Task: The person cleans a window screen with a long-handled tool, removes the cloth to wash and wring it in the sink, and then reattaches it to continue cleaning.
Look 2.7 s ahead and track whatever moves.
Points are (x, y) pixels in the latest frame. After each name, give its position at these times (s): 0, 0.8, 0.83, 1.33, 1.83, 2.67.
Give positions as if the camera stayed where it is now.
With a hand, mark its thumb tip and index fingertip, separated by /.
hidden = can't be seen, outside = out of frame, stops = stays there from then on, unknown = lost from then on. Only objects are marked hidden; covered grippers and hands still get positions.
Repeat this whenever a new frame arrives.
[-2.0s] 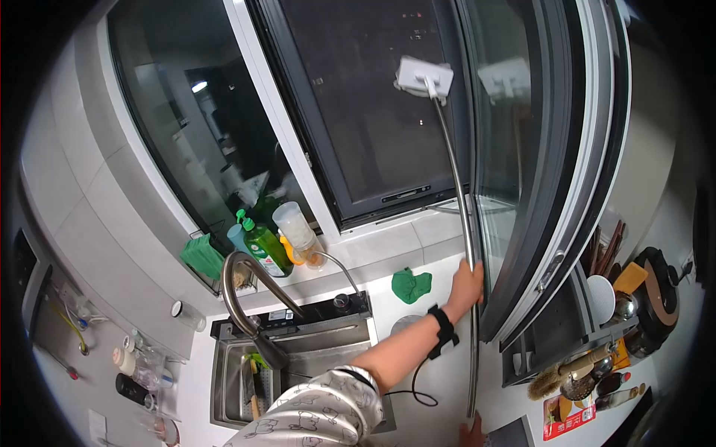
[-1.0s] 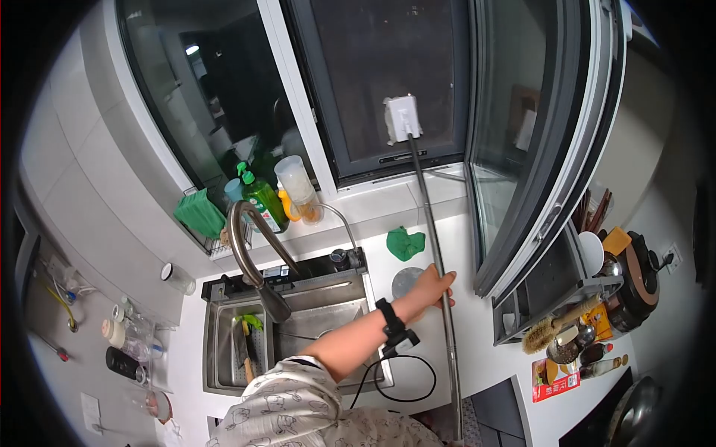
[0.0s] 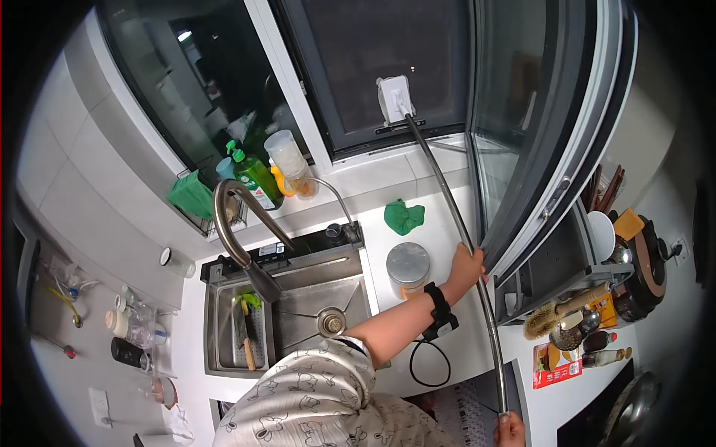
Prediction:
long-handled flat mop with white cloth: (467, 237) (480, 230) (479, 231) (435, 246) (470, 228) (408, 212)
left hand: (480, 245)/(476, 251) (483, 231)/(476, 247) (483, 231)/(476, 247) (448, 248)/(444, 265) (480, 228)/(476, 244) (426, 232)/(426, 244)
right hand: (507, 417)/(498, 422) (474, 416)/(471, 425) (474, 417)/(471, 425) (471, 433)/(467, 443) (478, 421)/(473, 432) (471, 421)/(472, 427)

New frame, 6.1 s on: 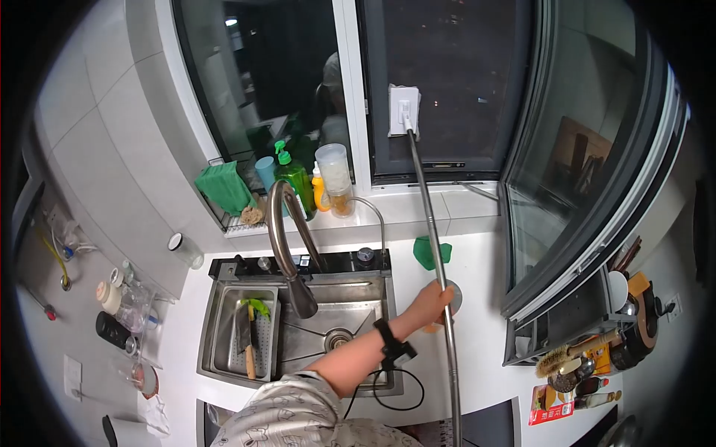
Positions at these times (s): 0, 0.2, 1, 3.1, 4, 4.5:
long-handled flat mop with white cloth: hidden (434, 267) (465, 284) (508, 240) (495, 263) (504, 210)

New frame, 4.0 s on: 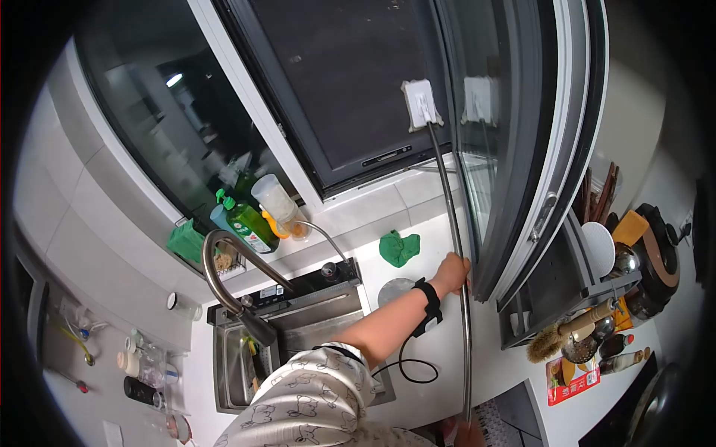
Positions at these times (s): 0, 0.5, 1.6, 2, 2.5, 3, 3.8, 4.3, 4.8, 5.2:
long-handled flat mop with white cloth: (458, 244) (431, 188) (404, 203) (326, 18) (383, 120) (413, 186) (423, 200) (439, 215) (438, 195) (403, 252)
left hand: (469, 260)/(461, 268) (445, 201)/(442, 215) (423, 218)/(422, 231) (360, 21)/(357, 35) unknown
right hand: (455, 429)/(458, 421) (450, 412)/(453, 407) (451, 408)/(459, 404) (425, 305)/(433, 303) unknown

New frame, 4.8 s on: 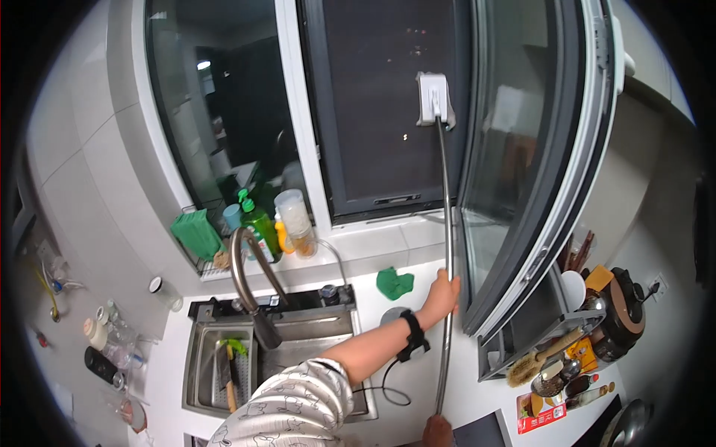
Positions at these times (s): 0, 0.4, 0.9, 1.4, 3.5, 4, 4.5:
long-handled flat mop with white cloth: (449, 240) (413, 283) (452, 299) (448, 293) hidden (452, 46) (458, 72)
left hand: (458, 279)/(449, 282) (433, 317)/(427, 322) (468, 315)/(466, 322) (459, 310)/(455, 321) unknown
right hand: (426, 428)/(428, 421) outside outside outside unknown

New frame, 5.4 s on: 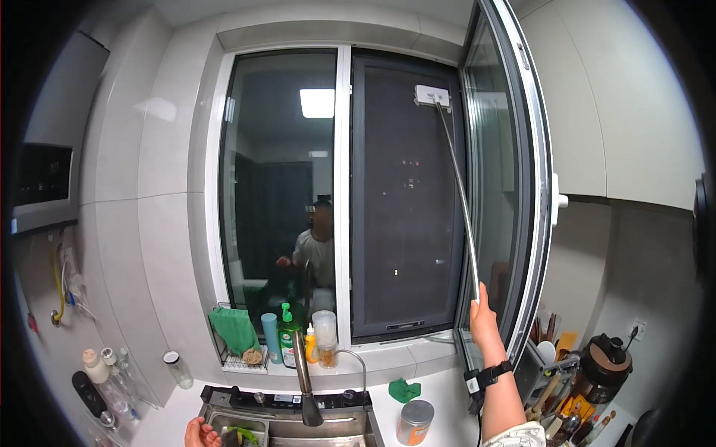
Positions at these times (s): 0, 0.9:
right hand: (475, 298)/(484, 278) (463, 309)/(475, 287)

